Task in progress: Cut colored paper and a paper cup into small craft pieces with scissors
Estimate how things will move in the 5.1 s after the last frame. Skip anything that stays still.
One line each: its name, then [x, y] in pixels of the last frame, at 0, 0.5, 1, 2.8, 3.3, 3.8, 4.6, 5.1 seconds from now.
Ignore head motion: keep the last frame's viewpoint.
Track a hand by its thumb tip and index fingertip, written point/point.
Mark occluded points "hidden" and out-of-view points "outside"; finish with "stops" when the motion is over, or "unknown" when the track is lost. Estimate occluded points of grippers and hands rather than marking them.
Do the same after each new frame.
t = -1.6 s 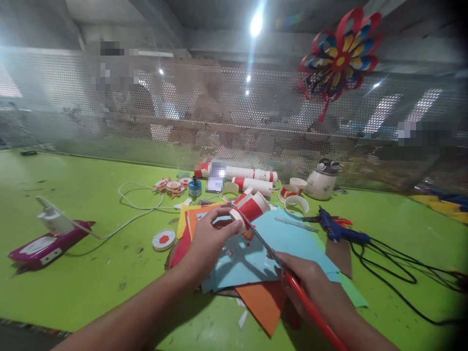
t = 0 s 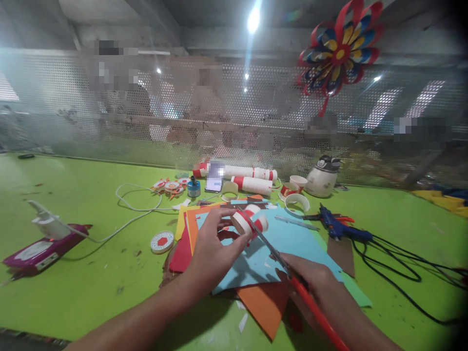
scissors with red and yellow handles: [288, 270] [303, 244] [303, 260] [304, 251] stops
red and white paper cup: [257, 219] [240, 232] [240, 232] [288, 175] [292, 181] [296, 186] [302, 185] [303, 185]
red and white paper cup rim ring: [241, 223] [222, 207] [215, 211] [234, 227] stops
left hand: [250, 233]/[237, 214] [221, 206]/[220, 192] [218, 203]/[219, 197] [243, 224]/[238, 217] [243, 224]/[239, 218] [244, 223]/[240, 217] stops
right hand: [283, 277]/[266, 264] [290, 241]/[291, 231] [290, 243]/[288, 232] [291, 175]/[287, 176] unknown

